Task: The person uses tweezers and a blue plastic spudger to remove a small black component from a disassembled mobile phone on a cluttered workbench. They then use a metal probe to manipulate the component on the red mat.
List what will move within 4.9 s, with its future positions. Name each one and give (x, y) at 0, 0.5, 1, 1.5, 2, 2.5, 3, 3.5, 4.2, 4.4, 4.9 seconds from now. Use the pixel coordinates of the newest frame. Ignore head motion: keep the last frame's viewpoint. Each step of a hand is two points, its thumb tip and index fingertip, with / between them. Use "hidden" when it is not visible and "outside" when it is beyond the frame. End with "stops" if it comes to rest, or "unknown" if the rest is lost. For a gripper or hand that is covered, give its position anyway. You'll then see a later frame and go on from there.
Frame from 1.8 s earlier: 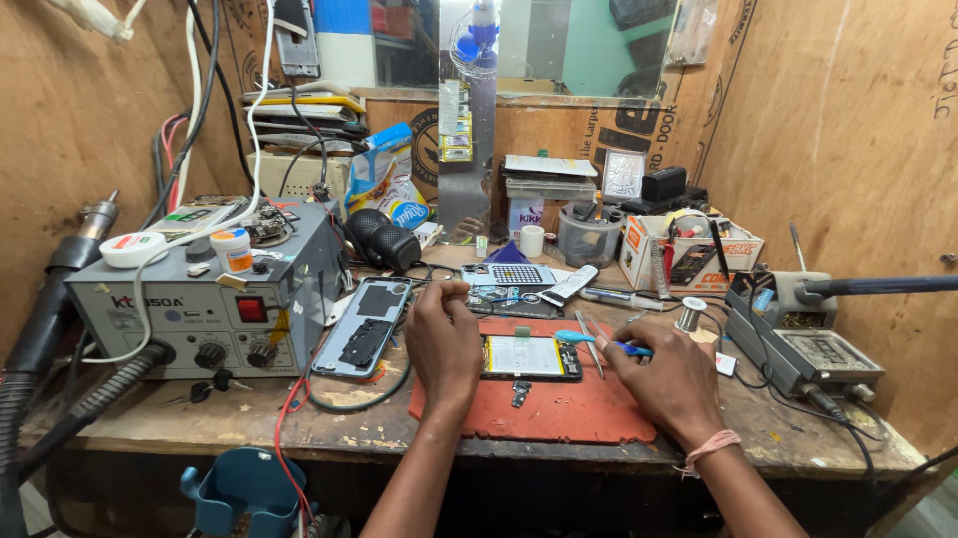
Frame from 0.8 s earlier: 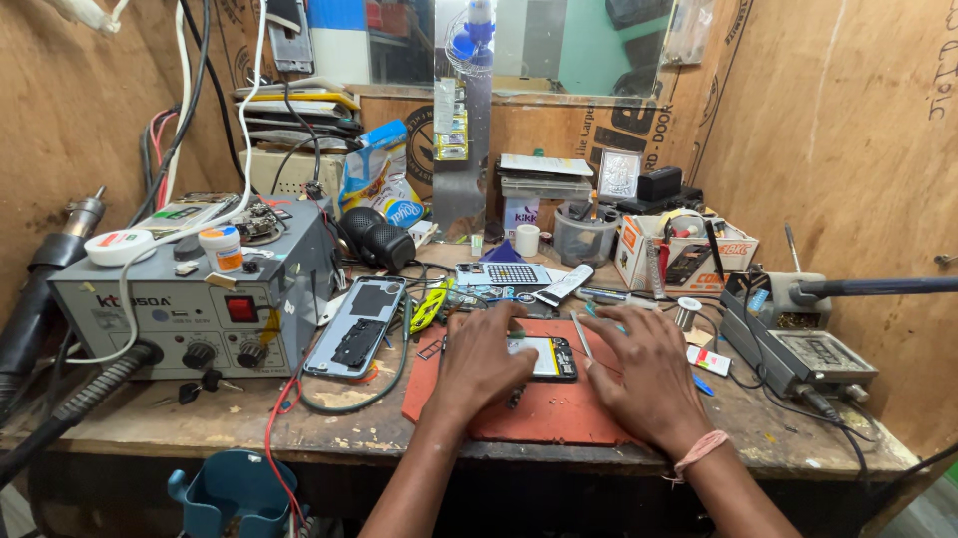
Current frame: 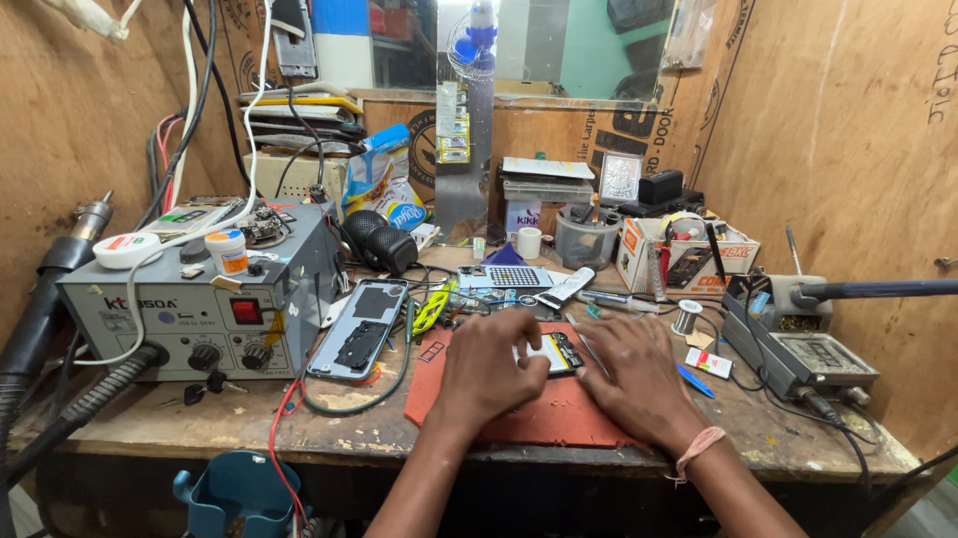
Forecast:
blue plastic brush tool: (684, 374) (665, 330) (674, 323) (639, 328) (642, 336) (635, 351) (634, 351) (636, 345) (640, 348) (632, 348) (623, 371)
disassembled phone with exposed battery: (542, 354) (549, 329) (541, 321) stops
small black circuit board: hidden hidden (557, 371) (566, 365) (567, 344) (564, 343) (560, 350) (560, 346) (552, 337) (562, 347) (567, 356)
left hand: (532, 357)/(532, 348) (535, 356)/(554, 334) (557, 383)/(561, 368) (554, 352)/(556, 350) (558, 343)/(562, 340) (556, 334)/(563, 326) (557, 344)/(563, 340) (554, 341)/(559, 339) (545, 332)/(551, 326) (546, 347)/(553, 339) (550, 358)/(563, 345)
right hand: (586, 370)/(583, 325) (653, 340)/(663, 327) (657, 327)/(668, 317) (637, 331)/(643, 332) (595, 343)/(636, 355) (581, 362)/(628, 365) (585, 358)/(625, 364) (586, 349)/(627, 361) (593, 345)/(624, 362) (591, 351)/(630, 367) (597, 375)/(586, 352)

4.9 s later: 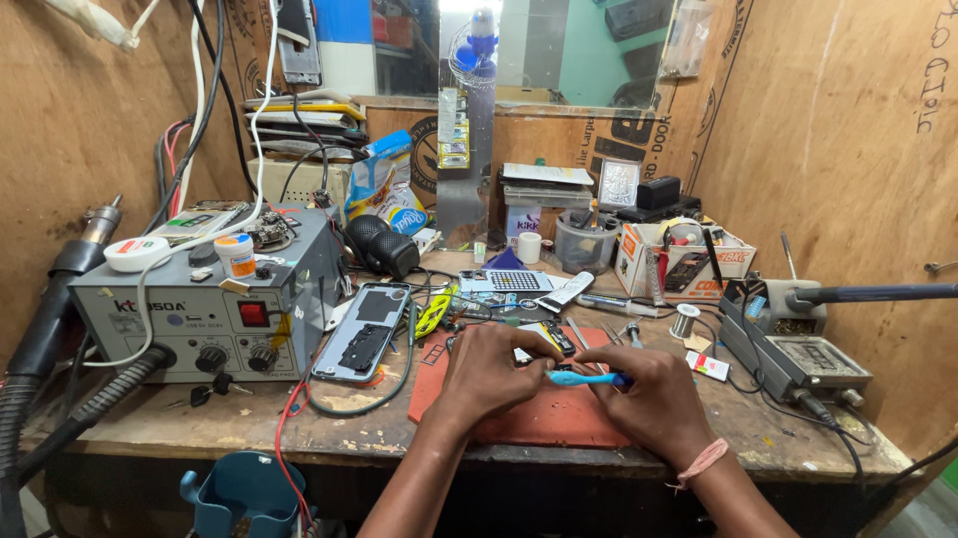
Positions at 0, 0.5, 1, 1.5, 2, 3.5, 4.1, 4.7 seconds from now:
blue plastic brush tool: (606, 380) (604, 380) (607, 369) (603, 372) (600, 355) (607, 360) (597, 367) (597, 368)
small black circuit board: (560, 365) (558, 363) (556, 360) (554, 358) (550, 352) (553, 355) (544, 353) (545, 360)
left hand: (544, 366)/(556, 354) (482, 322)/(487, 347) (483, 329)/(484, 338) (551, 353)/(549, 350) (547, 348)/(548, 338) (546, 362)/(548, 355) stops
right hand: (589, 382)/(578, 360) (600, 381)/(581, 361) (591, 365)/(586, 341) (592, 371)/(579, 345) (566, 376)/(583, 347) (569, 357)/(613, 380) (560, 368)/(603, 387) (560, 368)/(605, 391)

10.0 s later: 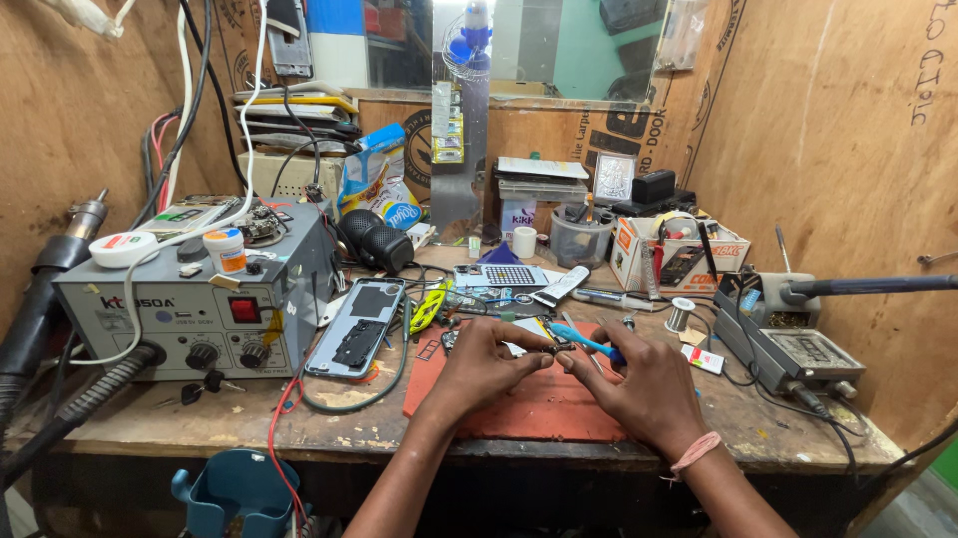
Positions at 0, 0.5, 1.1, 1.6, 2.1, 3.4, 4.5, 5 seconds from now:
blue plastic brush tool: (608, 351) (604, 356) (619, 342) (618, 342) (618, 347) (569, 372) (577, 370) (580, 367)
small black circuit board: (560, 351) (556, 348) hidden hidden hidden (526, 350) (532, 352) (535, 348)
left hand: (546, 361)/(548, 350) (544, 357)/(548, 348) (564, 367)/(556, 357) (504, 313)/(500, 307) (399, 278)/(407, 279) (520, 349)/(523, 350) (530, 360)/(533, 363) (531, 355)/(532, 360)
right hand: (566, 361)/(596, 354) (578, 358)/(583, 346) (598, 341)/(607, 333) (596, 345)/(604, 335) (595, 348)/(598, 334) (536, 368)/(569, 387) (549, 363)/(577, 384) (554, 360)/(583, 381)

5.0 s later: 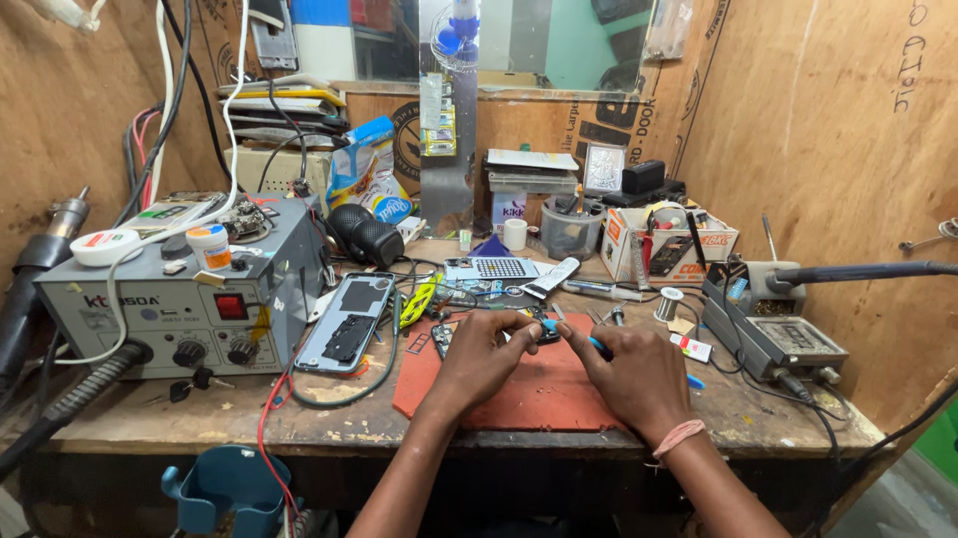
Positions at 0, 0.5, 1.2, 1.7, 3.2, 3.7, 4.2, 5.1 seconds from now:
blue plastic brush tool: (596, 344) (591, 349) (593, 350) (599, 349) (592, 357) (589, 360) (585, 363) (636, 337)
small black circuit board: (540, 323) (539, 330) (540, 330) (541, 331) (544, 345) (544, 350) stops
left hand: (536, 330)/(537, 337) (536, 335)/(539, 339) (536, 339)/(535, 346) (536, 337)/(537, 341) (540, 349)/(543, 337) (540, 353)/(546, 345) stops
right hand: (564, 336)/(598, 362) (561, 343)/(598, 367) (561, 343)/(597, 368) (566, 342)/(595, 363) (563, 350)/(594, 374) (562, 355)/(593, 377) (557, 360)/(589, 381) (632, 355)/(639, 334)

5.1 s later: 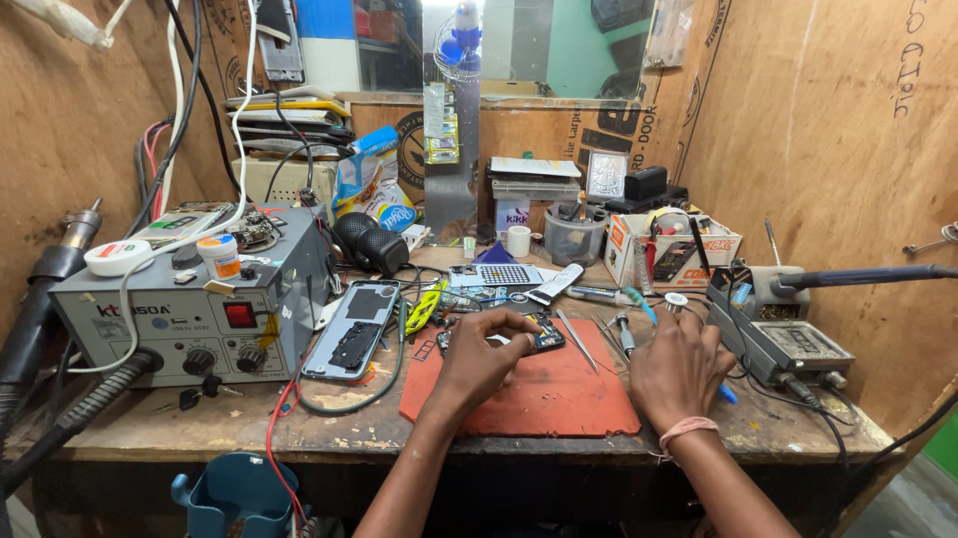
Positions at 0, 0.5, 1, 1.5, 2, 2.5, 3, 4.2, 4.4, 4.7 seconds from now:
blue plastic brush tool: (654, 318) (678, 394) stops
small black circuit board: (536, 335) (539, 348) (547, 360) (555, 366) stops
metal tweezers: (578, 341) (577, 346) (583, 343) (581, 357) (617, 347) (609, 355) (601, 360) (604, 368) stops
left hand: (529, 338)/(534, 334) (538, 349)/(540, 344) (541, 361)/(541, 357) (544, 367)/(547, 360) stops
right hand: (651, 339)/(658, 314) (581, 362)/(597, 360) (601, 345)/(610, 347) (586, 363)/(592, 358) (594, 348)/(591, 346) (589, 356)/(577, 356) (575, 371)/(567, 363) stops

